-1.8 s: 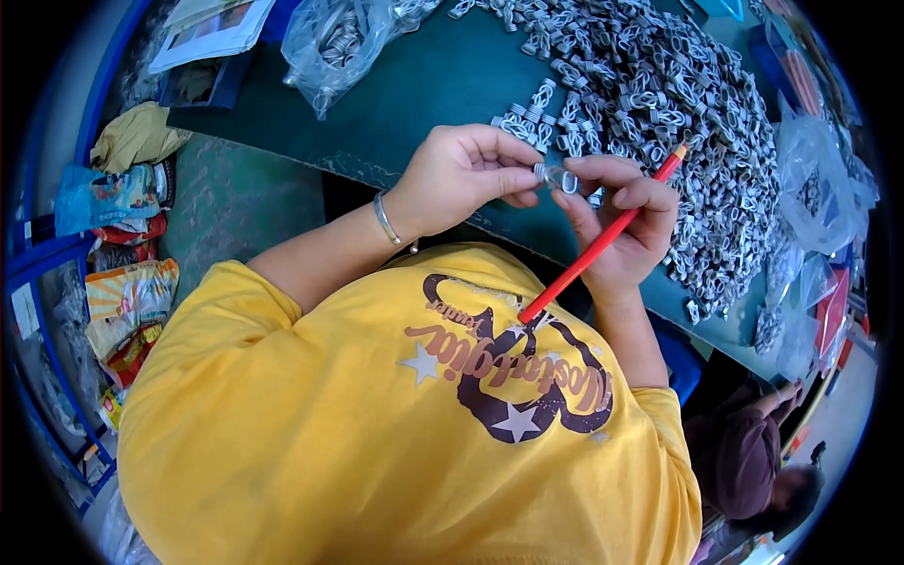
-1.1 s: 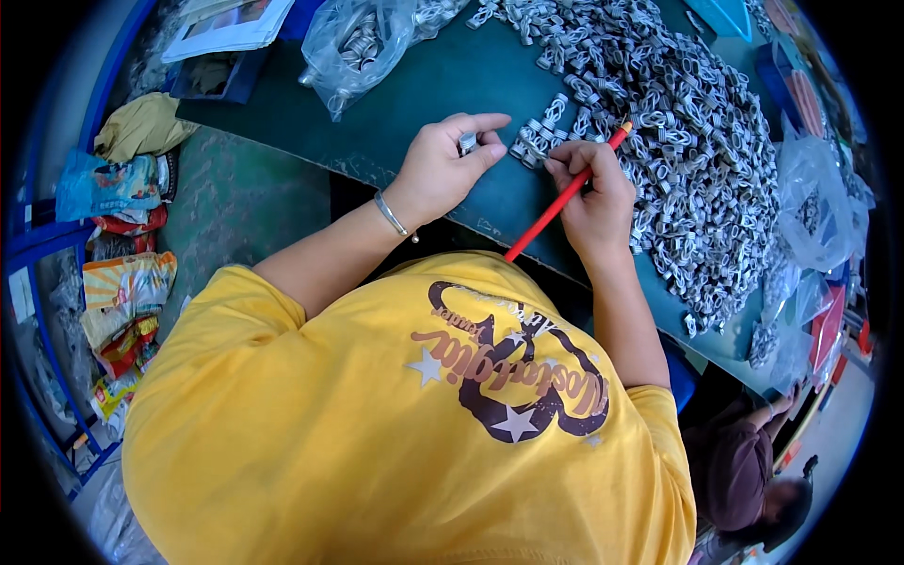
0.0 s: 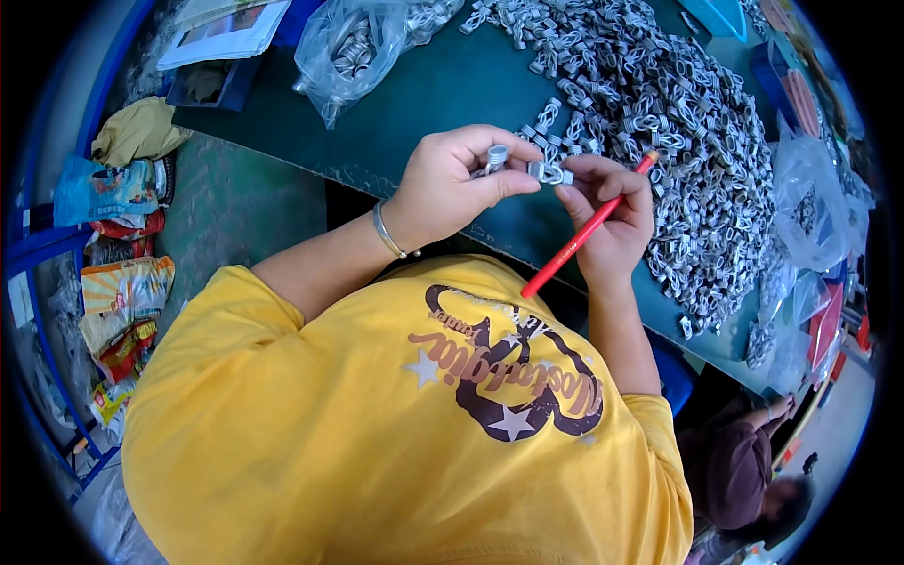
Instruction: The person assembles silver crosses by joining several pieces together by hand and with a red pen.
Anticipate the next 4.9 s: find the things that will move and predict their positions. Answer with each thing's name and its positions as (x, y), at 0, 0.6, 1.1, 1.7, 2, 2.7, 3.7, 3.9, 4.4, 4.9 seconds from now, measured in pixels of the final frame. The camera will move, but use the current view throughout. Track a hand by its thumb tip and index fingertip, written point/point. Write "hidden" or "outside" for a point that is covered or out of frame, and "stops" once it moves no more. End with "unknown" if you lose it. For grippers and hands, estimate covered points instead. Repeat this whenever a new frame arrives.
red pen: (589, 226) (599, 211) (595, 220) (597, 241) (598, 239) (542, 191) (592, 231) (590, 233) (545, 183) (599, 217)
silver openwork metal piece: (549, 172) (507, 150) hidden hidden hidden hidden hidden hidden hidden hidden
silver openwork metal piece: hidden hidden (551, 164) (551, 187) (557, 177) (468, 172) hidden hidden hidden hidden
silver openwork metal piece: hidden hidden hidden hidden hidden hidden (546, 175) (546, 176) (444, 159) hidden
silver openwork metal piece: hidden hidden hidden hidden hidden (515, 138) (515, 138) (515, 138) (515, 138) (523, 157)
left hand: (527, 180)/(536, 153) (507, 147)/(521, 149) (517, 172)/(522, 150) (537, 196)/(546, 170) (523, 174)/(533, 168) (473, 132)/(499, 141) (525, 184)/(531, 160) (518, 170)/(531, 159) (477, 138)/(479, 140) (507, 172)/(510, 153)
right hand: (562, 190)/(602, 192) (586, 167)/(611, 183) (575, 169)/(604, 180) (563, 200)/(602, 201) (562, 201)/(619, 205) (532, 172)/(550, 166) (560, 192)/(603, 190) (559, 195)/(614, 195) (533, 160)/(547, 153) (559, 166)/(585, 174)

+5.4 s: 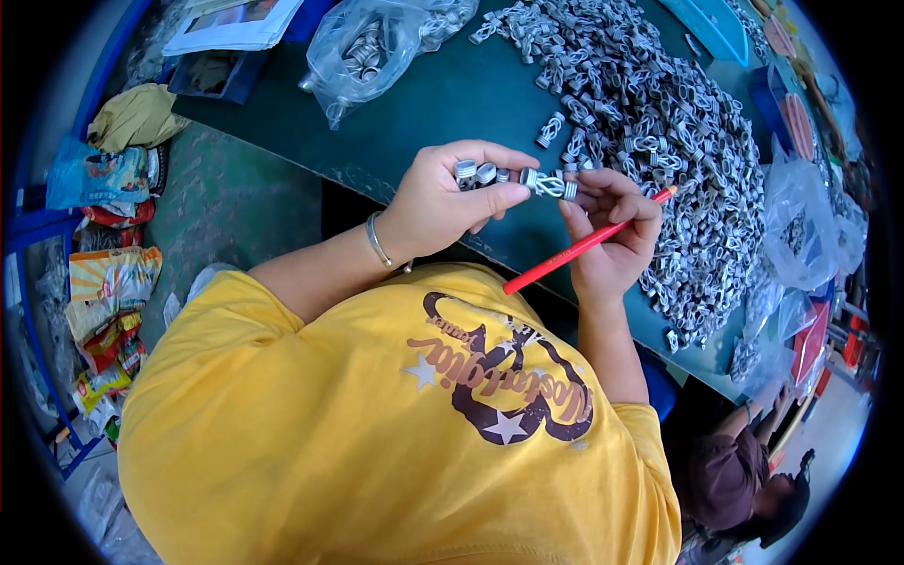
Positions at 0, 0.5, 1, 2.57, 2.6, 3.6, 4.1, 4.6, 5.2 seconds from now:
red pen: (589, 240) (568, 181) (568, 197) (589, 300) (591, 293) (573, 322) (567, 331) (581, 265) (576, 319)
silver openwork metal piece: (548, 184) (466, 192) hidden hidden hidden hidden hidden hidden hidden
silver openwork metal piece: (551, 129) (551, 129) (530, 149) hidden hidden hidden hidden hidden hidden
silver openwork metal piece: hidden hidden hidden hidden hidden (549, 273) (547, 276) (497, 262) (496, 255)
silver openwork metal piece: hidden hidden hidden hidden hidden (581, 232) (581, 232) (581, 232) (540, 273)
left hand: (519, 197)/(530, 172) (494, 158)/(497, 162) (506, 172)/(507, 150) (481, 265)/(493, 268) (479, 254)/(490, 257) (533, 277)/(545, 262) (522, 268)/(533, 253) (521, 271)/(521, 271) (524, 272)/(538, 247)
right hand: (563, 204)/(610, 209) (563, 156)/(577, 162) (546, 167)/(573, 170) (585, 262)/(601, 283) (589, 256)/(604, 276) (560, 278)/(580, 286) (552, 292)/(592, 304) (582, 238)/(598, 251) (563, 272)/(583, 282)

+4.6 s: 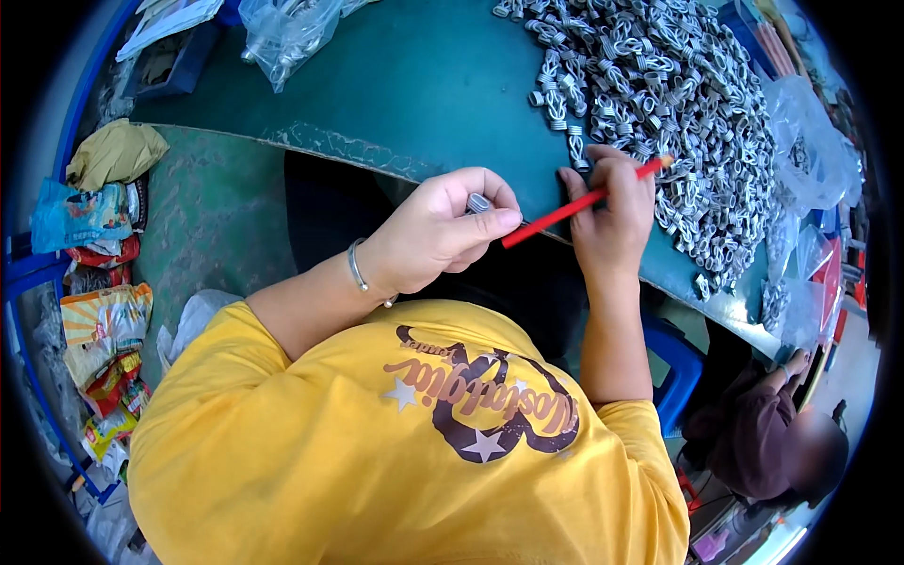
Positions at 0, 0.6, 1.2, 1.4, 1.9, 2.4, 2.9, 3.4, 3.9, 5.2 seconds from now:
red pen: (585, 202) (593, 264) (580, 271) (567, 278) (576, 178) (584, 242) (582, 253) (570, 131) (593, 218) (585, 250)
silver openwork metal piece: (480, 206) (477, 196) (477, 194) (468, 220) (452, 170) (463, 179) hidden hidden hidden hidden
silver openwork metal piece: (576, 148) (536, 205) (540, 205) (500, 212) (464, 161) (482, 170) hidden hidden hidden hidden
silver openwork metal piece: hidden hidden hidden hidden hidden (529, 180) (538, 183) (470, 169) hidden hidden
silver openwork metal piece: hidden hidden hidden hidden hidden hidden hidden hidden (531, 167) (543, 191)
left hand: (512, 212)/(513, 214) (516, 212)/(527, 178) (514, 199)/(528, 186) (501, 177)/(529, 176) (494, 174)/(497, 161) (516, 191)/(519, 162) (504, 177)/(521, 161) (500, 166)/(501, 161) (512, 199)/(509, 157) (512, 199)/(516, 173)
right hand: (579, 172)/(602, 181) (565, 207)/(592, 217) (540, 226)/(609, 238) (533, 213)/(580, 236) (558, 145)/(582, 146) (549, 190)/(586, 199) (546, 205)/(611, 215) (572, 107)/(586, 108) (557, 148)/(578, 147) (550, 211)/(610, 203)

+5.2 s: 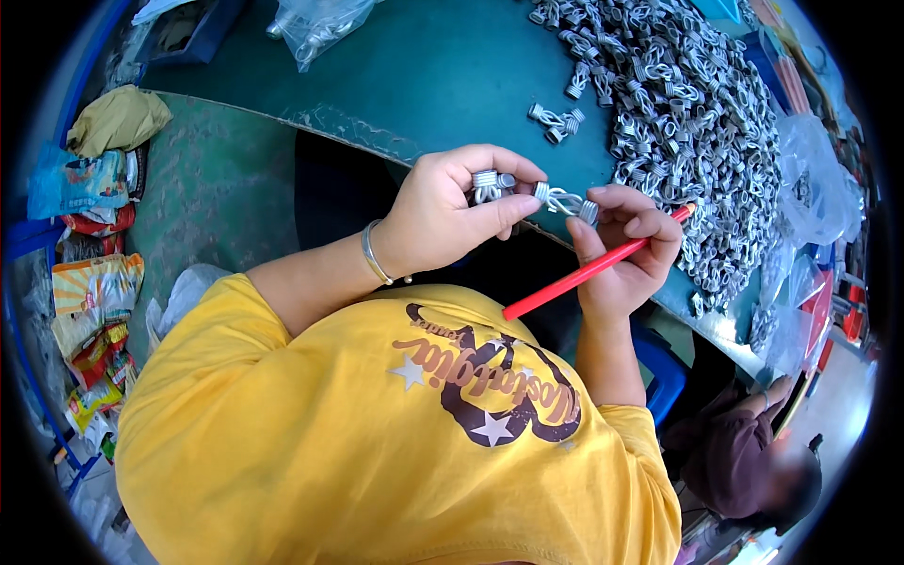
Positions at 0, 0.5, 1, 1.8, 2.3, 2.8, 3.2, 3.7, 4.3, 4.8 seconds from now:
red pen: (599, 263) (581, 265) (586, 263) (591, 192) (597, 254) (585, 256) (596, 259) (573, 178) (598, 249) (585, 262)
silver openwork metal piece: (565, 202) (543, 205) (521, 224) hidden hidden hidden hidden hidden hidden hidden
silver openwork metal piece: (548, 119) (548, 119) (548, 119) (567, 139) (549, 188) (551, 205) (569, 199) (466, 194) (482, 170) (475, 189)
silver openwork metal piece: (565, 127) (565, 127) (565, 127) (565, 127) (565, 127) (565, 127) (565, 127) (565, 127) (553, 183) (513, 188)
left hand: (535, 206)/(541, 181) (522, 208)/(529, 184) (507, 232)/(512, 207) (481, 254)/(484, 249) (518, 192)/(528, 167) (526, 214)/(540, 189) (526, 203)/(536, 184) (505, 148)/(508, 162) (537, 189)/(544, 161) (510, 145)/(543, 161)
right hand: (570, 222)/(627, 221) (547, 227)/(600, 236) (559, 214)/(598, 220) (576, 154)/(603, 165) (573, 196)/(596, 192) (564, 207)/(590, 207) (561, 213)/(622, 225) (565, 151)/(590, 152) (572, 190)/(602, 201) (553, 189)/(601, 210)

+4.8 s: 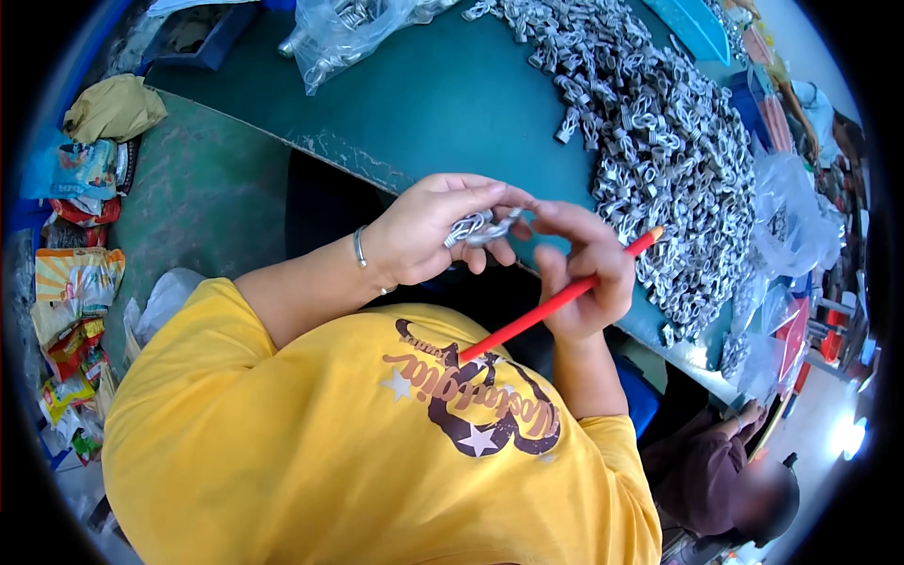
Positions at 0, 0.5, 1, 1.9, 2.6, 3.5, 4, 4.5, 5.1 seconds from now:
red pen: (562, 297) (564, 173) (591, 246) (567, 295) (615, 270) (611, 327) (577, 325) (585, 328) (575, 320)
silver openwork metal piece: (466, 227) (441, 197) (451, 184) hidden hidden hidden hidden hidden hidden
silver openwork metal piece: (500, 226) (469, 185) (464, 178) hidden hidden hidden hidden hidden hidden
silver openwork metal piece: hidden hidden (532, 166) (533, 231) (511, 245) hidden hidden hidden hidden
silver openwork metal piece: hidden hidden hidden hidden hidden (587, 251) (555, 268) (556, 267) (554, 259)
left hand: (500, 186)/(529, 201) (462, 152)/(499, 150) (495, 189)/(504, 166) (505, 219)/(520, 212) (502, 243)/(519, 199) (521, 288)/(533, 269) (542, 267)/(554, 246) (532, 261)/(542, 246) (531, 244)/(537, 245)
right hand: (537, 229)/(580, 250) (565, 143)/(583, 145) (554, 180)/(588, 190) (526, 251)/(595, 265) (613, 235)/(636, 251) (608, 268)/(619, 284) (564, 280)/(592, 296) (562, 285)/(615, 303) (560, 273)/(601, 294)

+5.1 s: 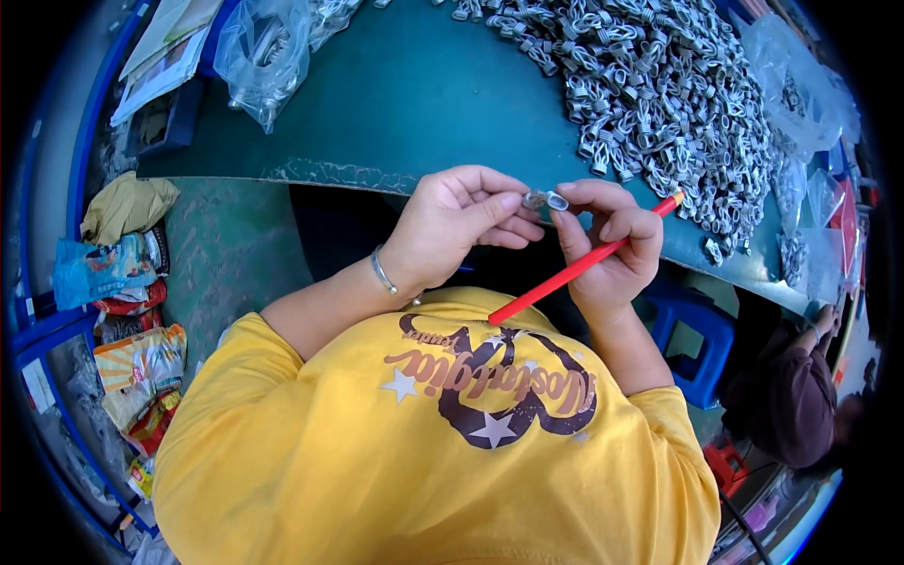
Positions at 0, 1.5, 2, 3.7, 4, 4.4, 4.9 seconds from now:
red pen: (586, 260) (587, 256) (589, 258) (600, 247) (593, 242) (584, 228) (581, 240)
silver openwork metal piece: (545, 201) (481, 199) (488, 197) (473, 196) hidden hidden hidden
silver openwork metal piece: hidden (544, 206) (549, 201) (487, 185) (480, 180) (471, 182) (484, 188)
left hand: (516, 193)/(527, 192) (523, 215)/(525, 186) (524, 203)/(534, 185) (521, 196)/(527, 168) (517, 186)/(524, 165) (514, 193)/(514, 173) (520, 205)/(522, 187)
right hand: (555, 213)/(606, 223) (565, 209)/(595, 210) (549, 219)/(615, 220) (564, 193)/(593, 193) (563, 200)/(622, 198) (560, 191)/(611, 189) (549, 205)/(611, 199)

